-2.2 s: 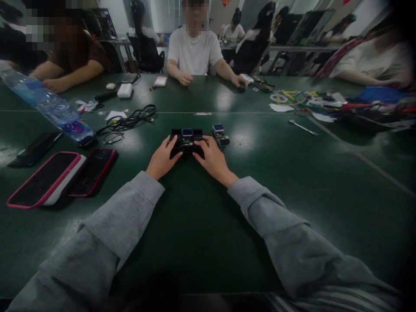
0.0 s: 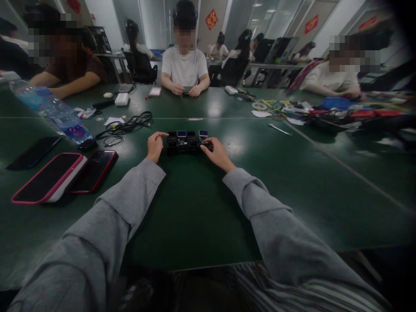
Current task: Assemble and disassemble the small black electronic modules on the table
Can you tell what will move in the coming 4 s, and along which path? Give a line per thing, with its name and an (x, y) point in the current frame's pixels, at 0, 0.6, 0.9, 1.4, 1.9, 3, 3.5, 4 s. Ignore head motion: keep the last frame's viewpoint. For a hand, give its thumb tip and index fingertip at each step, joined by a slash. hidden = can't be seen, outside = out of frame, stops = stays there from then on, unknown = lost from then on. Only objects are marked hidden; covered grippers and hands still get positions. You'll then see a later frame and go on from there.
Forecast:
green circuit board with small screen: (205, 140) (201, 139) (202, 139) (202, 139) (203, 138) (213, 144) (262, 159) (339, 181)
right hand: (201, 146)/(204, 142) (205, 141)/(203, 143) (205, 142)/(203, 141) (210, 138)/(208, 137) (202, 146)/(204, 139) (209, 151)/(215, 150) unknown

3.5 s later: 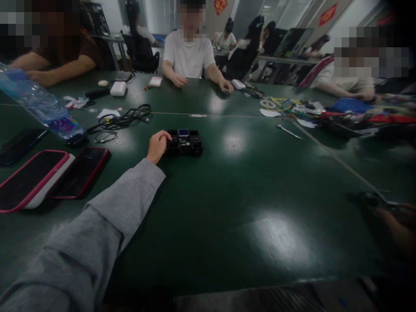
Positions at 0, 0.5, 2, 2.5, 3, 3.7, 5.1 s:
black module casing: (196, 142) (196, 142) (325, 168) hidden hidden (172, 173) (172, 173)
green circuit board with small screen: (184, 140) (184, 140) (184, 140) (184, 140) (184, 140) (184, 140) (194, 143)
green circuit board with small screen: (280, 172) (376, 209) (376, 209) (376, 209) hidden hidden hidden
left hand: (165, 138)/(170, 140) (165, 139)/(170, 140) (166, 138)/(171, 140) (165, 138)/(171, 140) (165, 138)/(171, 140) (166, 139)/(171, 140) (173, 137)/(171, 127)

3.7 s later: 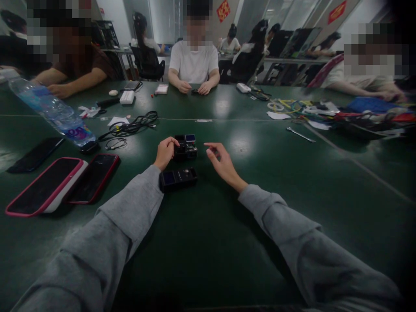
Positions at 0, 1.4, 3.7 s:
black module casing: (179, 146) (180, 146) (188, 149)
green circuit board with small screen: (191, 146) (200, 149) (411, 220)
left hand: (172, 145)/(178, 146) (179, 143)/(177, 133) (177, 145)/(180, 140)
right hand: (207, 152)/(203, 145) (202, 158)/(202, 143) (290, 171)/(294, 157)

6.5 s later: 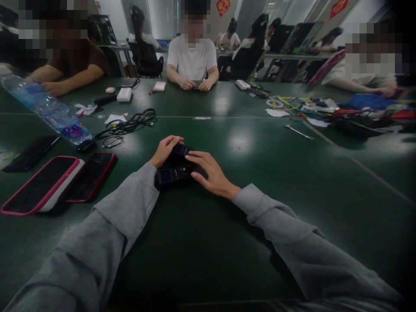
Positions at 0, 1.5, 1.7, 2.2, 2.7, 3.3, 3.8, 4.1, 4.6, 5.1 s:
black module casing: (184, 154) (207, 148) stops
black module casing: (174, 177) (192, 151) (193, 150) (191, 149) (191, 149) (191, 149) (191, 150) (191, 149) (190, 149) (193, 159)
left hand: (179, 136)/(183, 140) (184, 140)/(181, 140) (186, 143)/(184, 137) (186, 144)/(185, 135) (187, 147)/(186, 135) (190, 150)/(187, 134) (189, 150)/(187, 134) (189, 150)/(187, 134) (188, 148)/(186, 135) (185, 142)/(183, 146)
right hand: (192, 174)/(186, 158) (209, 161)/(210, 143) (207, 164)/(205, 144) (207, 162)/(203, 146) (206, 162)/(203, 147) (204, 166)/(201, 149) (204, 165)/(201, 149) stops

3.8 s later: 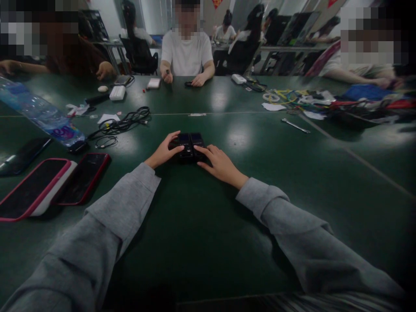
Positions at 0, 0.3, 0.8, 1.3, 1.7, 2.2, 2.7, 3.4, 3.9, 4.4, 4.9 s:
black module casing: (198, 146) (199, 146) (199, 145) (199, 146) (199, 147) (192, 147) (190, 148) (191, 145) (191, 146) (189, 143) (194, 139)
black module casing: (185, 147) (185, 147) (185, 147) (187, 157) (190, 169) stops
left hand: (183, 148)/(181, 132) (183, 148)/(181, 132) (182, 146)/(180, 133) (179, 140)/(177, 144) (180, 139)/(183, 141) (179, 138)/(181, 138) (183, 144)/(179, 136) (185, 150)/(180, 132) (185, 151)/(181, 134) (187, 146)/(182, 138) (201, 155)/(186, 135)
right hand: (199, 163)/(195, 147) (201, 161)/(197, 146) (200, 161)/(198, 147) (200, 160)/(197, 147) (197, 160)/(197, 146) (194, 160)/(192, 147) (192, 162)/(190, 147) (197, 151)/(199, 138) (198, 149)/(203, 140) (194, 147)/(199, 139) (201, 141)/(204, 136)

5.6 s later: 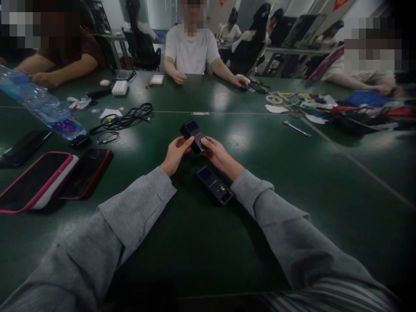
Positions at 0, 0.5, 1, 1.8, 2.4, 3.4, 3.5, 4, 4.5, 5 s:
black module casing: (194, 137) (177, 142) (176, 143) (178, 143) (178, 143) (226, 129) (224, 132) stops
green circuit board with small screen: hidden hidden hidden hidden hidden (180, 143) (180, 143) (180, 143) (182, 139) (207, 133)
left hand: (193, 137)/(191, 135) (168, 125)/(190, 132) (173, 126)/(190, 133) (162, 128)/(184, 131) (161, 129)/(186, 131) (162, 128)/(182, 129) (162, 129)/(182, 129) (163, 129)/(182, 129) (168, 127)/(186, 130) (171, 127)/(183, 130)
right hand: (202, 140)/(201, 138) (183, 146)/(185, 142) (187, 144)/(186, 144) (178, 154)/(183, 134) (180, 154)/(184, 134) (225, 136)/(233, 124) (224, 138)/(231, 127) (194, 140)/(197, 127) (183, 146)/(185, 128) (204, 138)/(209, 126)

